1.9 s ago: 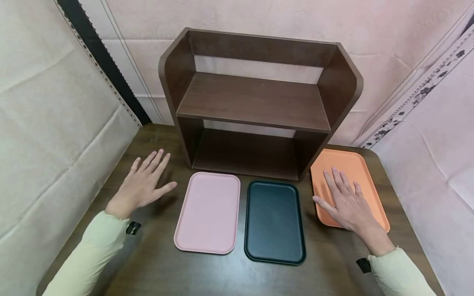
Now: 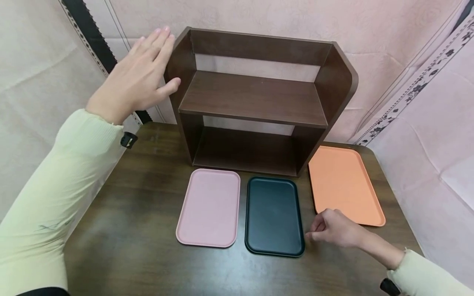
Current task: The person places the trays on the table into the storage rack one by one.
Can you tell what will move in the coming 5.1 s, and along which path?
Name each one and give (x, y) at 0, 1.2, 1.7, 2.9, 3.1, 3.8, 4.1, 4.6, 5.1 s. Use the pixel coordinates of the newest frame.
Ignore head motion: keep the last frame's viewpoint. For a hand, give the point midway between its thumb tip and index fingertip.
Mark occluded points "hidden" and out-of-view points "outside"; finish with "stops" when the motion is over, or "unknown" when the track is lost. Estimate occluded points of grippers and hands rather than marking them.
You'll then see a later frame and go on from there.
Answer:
dark green tray: (273, 215) (273, 215) (274, 214) (273, 214) (273, 214) (270, 213) (267, 212) (262, 210) (256, 208)
right hand: (307, 238) (304, 249) (303, 247) (305, 243) (306, 243) (304, 239) (302, 236) (298, 234) (294, 230)

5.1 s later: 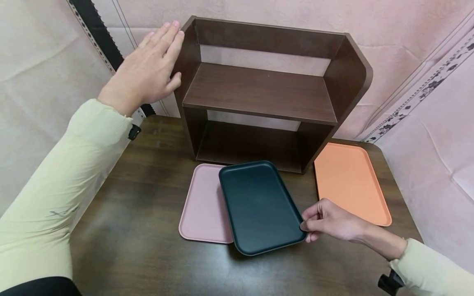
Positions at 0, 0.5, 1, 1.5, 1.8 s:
dark green tray: (260, 206) (253, 198) (251, 182) (248, 162) (245, 142)
right hand: (299, 230) (299, 222) (302, 208) (304, 189) (300, 171)

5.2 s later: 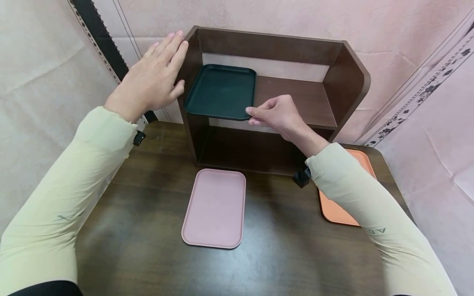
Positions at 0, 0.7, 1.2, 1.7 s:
right hand: (247, 114) (257, 138) (259, 174) unknown

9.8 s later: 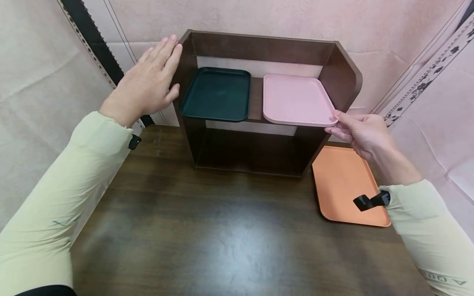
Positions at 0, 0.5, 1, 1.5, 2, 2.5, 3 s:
right hand: (330, 115) (330, 120) (330, 121) (329, 123) (358, 100) (354, 75) (365, 68)

